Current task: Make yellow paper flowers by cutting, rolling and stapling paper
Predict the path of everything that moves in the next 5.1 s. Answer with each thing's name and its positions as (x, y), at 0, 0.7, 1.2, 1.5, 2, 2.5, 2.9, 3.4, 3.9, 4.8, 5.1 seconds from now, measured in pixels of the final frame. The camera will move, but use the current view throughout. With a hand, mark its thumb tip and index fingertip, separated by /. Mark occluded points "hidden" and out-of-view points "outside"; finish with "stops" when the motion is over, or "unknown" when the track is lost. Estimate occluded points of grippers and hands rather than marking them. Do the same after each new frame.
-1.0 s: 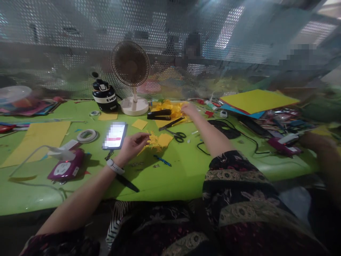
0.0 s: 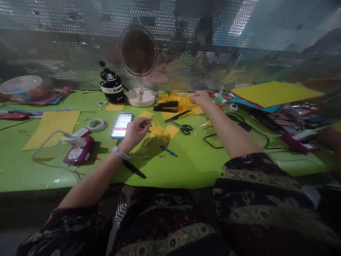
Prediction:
small yellow paper square: (171, 132) (171, 132) (170, 131) (171, 131) (171, 131) (170, 131) (164, 134) (160, 135) (163, 130) stops
left hand: (151, 125)/(151, 122) (140, 130)/(138, 131) (147, 129)/(147, 130) (148, 130)/(148, 130) (149, 130)/(149, 131) (150, 130)/(149, 132) (159, 132)/(159, 131) (158, 130)/(154, 132) (159, 127)/(158, 128) (162, 134)/(162, 133) (162, 134)/(162, 132)

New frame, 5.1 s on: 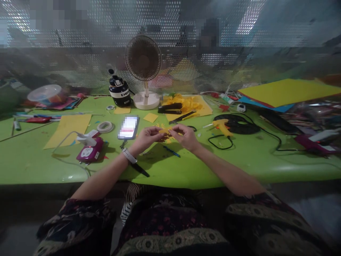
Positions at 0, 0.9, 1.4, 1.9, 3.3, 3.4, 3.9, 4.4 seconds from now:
right hand: (168, 131)/(171, 132) (166, 133)/(170, 136) (167, 132)/(169, 135) (166, 132)/(169, 135) (164, 139)/(170, 140) (164, 140)/(170, 140) (165, 131)/(169, 134) (163, 135)/(165, 137)

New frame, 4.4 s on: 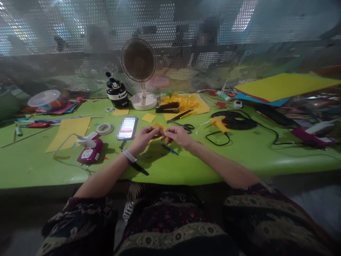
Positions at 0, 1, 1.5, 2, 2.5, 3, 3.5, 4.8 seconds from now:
left hand: (160, 128)/(160, 132) (160, 127)/(159, 133) (161, 130)/(157, 135) (163, 132)/(165, 135) (165, 136)/(167, 137) (165, 136)/(167, 138) (165, 136)/(167, 139) (165, 135)/(163, 140)

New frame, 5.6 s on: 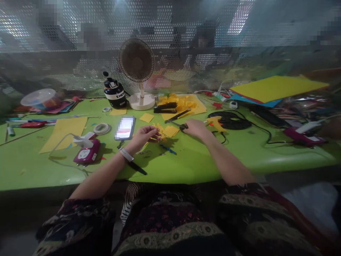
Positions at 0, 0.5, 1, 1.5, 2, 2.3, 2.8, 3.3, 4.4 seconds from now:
black-handled scissors: (181, 127) (180, 127) (181, 123) (169, 131) (165, 135) stops
small yellow paper square: (159, 133) (158, 132) (157, 129) (153, 122) stops
left hand: (159, 130)/(158, 132) (160, 130)/(158, 132) (157, 128)/(156, 130) (152, 123)/(150, 124) stops
right hand: (185, 130)/(186, 130) (184, 132)/(188, 133) (185, 129)/(188, 132) (167, 134)/(172, 132) (160, 138)/(165, 137) stops

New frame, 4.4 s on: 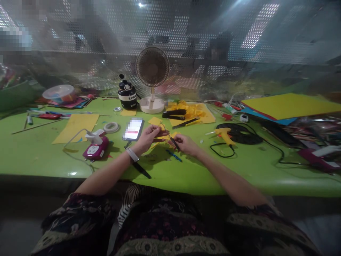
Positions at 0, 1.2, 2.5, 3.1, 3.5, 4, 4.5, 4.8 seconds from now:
black-handled scissors: (172, 140) (173, 140) (173, 140) (175, 139) (181, 130) (187, 130) (187, 133) (188, 134)
left hand: (161, 128)/(159, 130) (163, 128)/(160, 132) (161, 128)/(159, 131) (160, 128)/(159, 130) (157, 126)/(159, 129) (159, 132)/(161, 130) (162, 134)/(164, 125) (163, 133)/(164, 124)
right hand: (166, 143)/(173, 144) (166, 142)/(173, 144) (166, 142)/(174, 144) (168, 139)/(175, 142) (177, 134)/(185, 136) (184, 133)/(190, 136) (186, 135)/(191, 137) (189, 136)/(192, 138)

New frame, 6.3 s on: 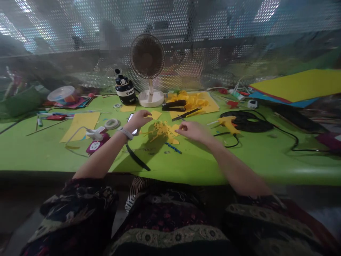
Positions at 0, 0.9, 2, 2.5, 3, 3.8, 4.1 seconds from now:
small yellow paper square: (155, 114) (158, 98) (167, 125) stops
left hand: (153, 119)/(151, 115) (156, 102)/(157, 102) (165, 127)/(164, 127) (161, 121)/(168, 124) (169, 131)/(170, 127) stops
right hand: (175, 131)/(179, 133) (175, 122)/(178, 125) (170, 131)/(167, 130) (170, 126)/(174, 128) stops

